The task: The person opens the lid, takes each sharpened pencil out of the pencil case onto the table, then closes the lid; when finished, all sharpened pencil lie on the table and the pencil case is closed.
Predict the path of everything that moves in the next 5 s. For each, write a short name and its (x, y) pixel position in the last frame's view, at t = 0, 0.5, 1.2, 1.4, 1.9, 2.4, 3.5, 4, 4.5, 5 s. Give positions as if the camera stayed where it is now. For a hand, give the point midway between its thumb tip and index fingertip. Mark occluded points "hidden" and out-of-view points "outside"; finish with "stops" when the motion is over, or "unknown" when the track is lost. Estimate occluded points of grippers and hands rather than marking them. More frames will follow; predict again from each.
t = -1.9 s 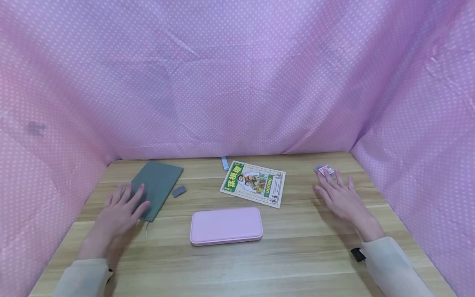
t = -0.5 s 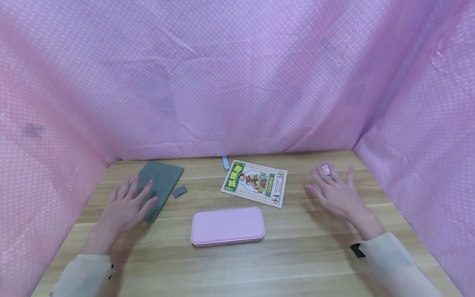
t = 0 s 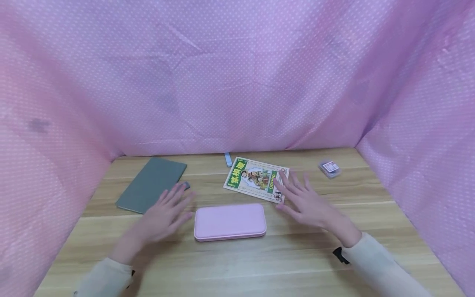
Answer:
pink pencil case: (230, 222) (230, 222) (230, 223) (230, 223) (231, 223) (230, 223) (231, 223) (230, 213) stops
left hand: (188, 205) (212, 228) (211, 231) (211, 232) (211, 232) (211, 232) (204, 220) (198, 213) stops
right hand: (274, 194) (252, 221) (248, 227) (248, 227) (248, 226) (248, 226) (250, 205) (261, 186) (264, 206) (262, 209)

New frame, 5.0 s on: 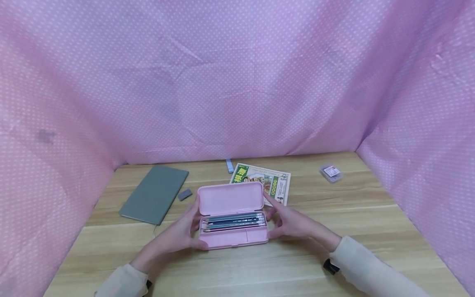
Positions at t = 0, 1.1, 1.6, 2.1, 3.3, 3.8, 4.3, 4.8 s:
teal pencil: hidden hidden hidden hidden (233, 217) (247, 202) (289, 198) (303, 209)
right hand: (264, 214) (242, 219) (241, 222) (243, 222) (242, 219) (259, 207) (299, 202) (313, 211)

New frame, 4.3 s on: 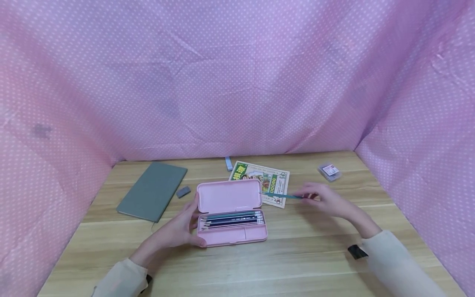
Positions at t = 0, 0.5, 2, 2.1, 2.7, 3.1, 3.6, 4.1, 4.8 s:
teal pencil: (289, 196) (302, 208) (302, 211) stops
right hand: (298, 201) (312, 209) (312, 214) (311, 214) (287, 204) (259, 211) (239, 220) stops

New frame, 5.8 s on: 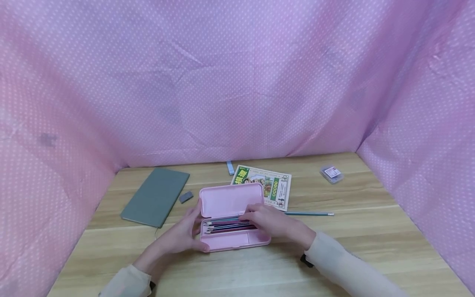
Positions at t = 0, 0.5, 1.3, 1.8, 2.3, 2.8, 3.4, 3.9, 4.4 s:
red pencil: (233, 219) (250, 210) (302, 216) (306, 221) stops
right hand: (242, 223) (259, 213) (309, 218) (314, 223) (314, 222) (313, 222) (311, 221) (290, 216) (258, 222)

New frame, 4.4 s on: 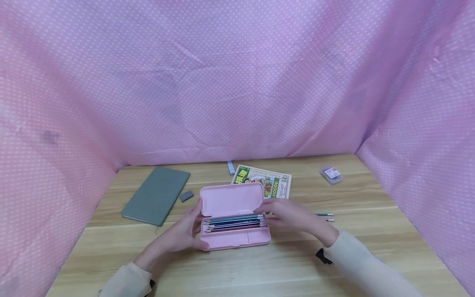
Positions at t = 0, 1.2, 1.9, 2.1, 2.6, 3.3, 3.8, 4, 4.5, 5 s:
red pencil: hidden hidden hidden hidden hidden (232, 223) (232, 221) (239, 217) (269, 211) (302, 221)
right hand: (258, 221) (245, 227) (243, 226) (243, 226) (244, 228) (244, 226) (245, 224) (247, 221) (279, 216) (312, 226)

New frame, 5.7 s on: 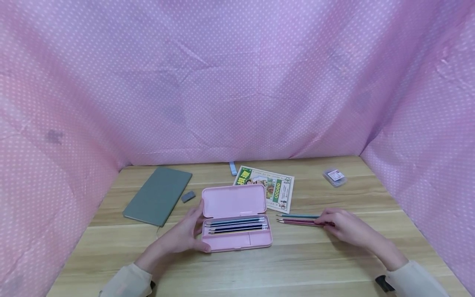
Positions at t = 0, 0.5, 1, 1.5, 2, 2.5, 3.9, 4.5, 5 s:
right hand: (320, 228) (320, 228) (310, 221) (280, 215) (252, 223) (247, 227) (245, 227) (246, 226) (258, 223)

